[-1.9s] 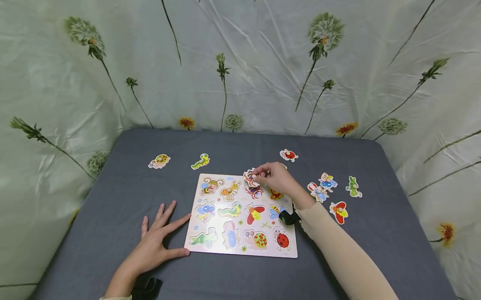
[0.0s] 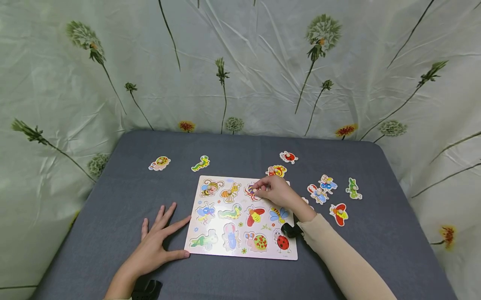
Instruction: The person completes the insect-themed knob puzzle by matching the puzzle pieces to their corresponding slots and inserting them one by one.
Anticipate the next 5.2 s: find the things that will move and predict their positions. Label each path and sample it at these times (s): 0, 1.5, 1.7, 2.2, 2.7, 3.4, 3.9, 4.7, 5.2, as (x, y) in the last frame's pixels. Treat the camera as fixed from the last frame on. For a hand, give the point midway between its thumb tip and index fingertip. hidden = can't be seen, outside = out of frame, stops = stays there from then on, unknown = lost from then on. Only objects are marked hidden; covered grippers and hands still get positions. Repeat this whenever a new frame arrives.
right hand: (252, 192) (285, 172) (287, 170) (286, 167) (280, 168) (274, 169) stops

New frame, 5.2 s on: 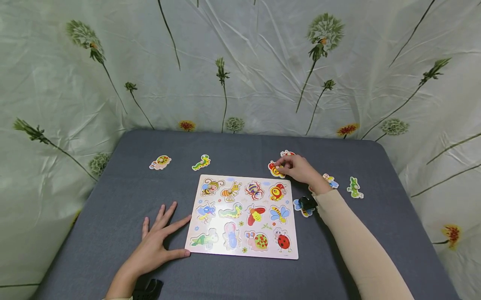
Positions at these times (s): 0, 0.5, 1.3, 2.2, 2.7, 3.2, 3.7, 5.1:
red and yellow butterfly puzzle piece: (277, 169) (277, 169) (279, 170) (278, 187) (277, 191) stops
right hand: (275, 169) (275, 169) (280, 170) (280, 187) (278, 191) (278, 192) (277, 192) (282, 187)

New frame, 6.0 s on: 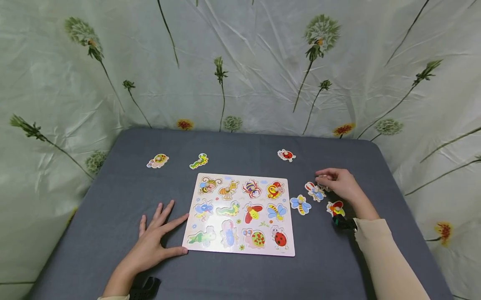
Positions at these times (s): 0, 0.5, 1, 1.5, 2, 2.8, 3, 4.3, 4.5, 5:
blue fly puzzle piece: (324, 185) (325, 182) (324, 181) (323, 180) (321, 177) stops

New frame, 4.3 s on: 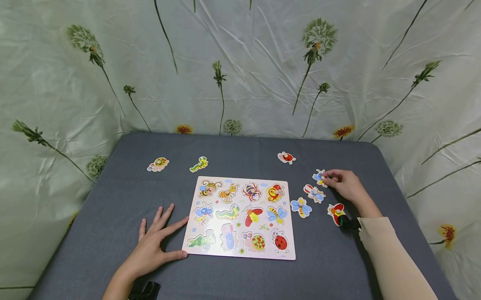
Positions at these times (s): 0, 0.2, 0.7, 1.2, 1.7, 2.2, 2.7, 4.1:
blue fly puzzle piece: (321, 178) (321, 177) (320, 177) (312, 177) (289, 183) (267, 191) (247, 197) (203, 214)
right hand: (321, 179) (321, 179) (320, 179) (312, 178) (289, 184) (266, 192) (244, 199) (201, 214)

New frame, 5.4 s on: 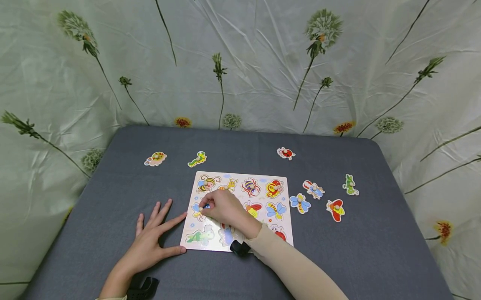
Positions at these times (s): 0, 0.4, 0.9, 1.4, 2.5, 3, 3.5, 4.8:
green caterpillar puzzle piece: (198, 159) (198, 159) (198, 159) (198, 159) (196, 160) (196, 160) (196, 161) (210, 162)
right hand: (198, 212) (199, 203) (202, 181) (201, 165) (194, 160) (192, 160) (193, 160) (206, 162)

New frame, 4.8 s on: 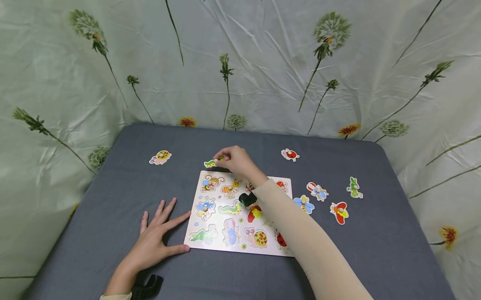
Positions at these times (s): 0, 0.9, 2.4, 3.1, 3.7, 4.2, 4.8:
green caterpillar puzzle piece: (216, 162) (221, 171) (226, 194) (228, 204) (228, 208) stops
right hand: (211, 162) (218, 171) (223, 195) (225, 206) (225, 211) stops

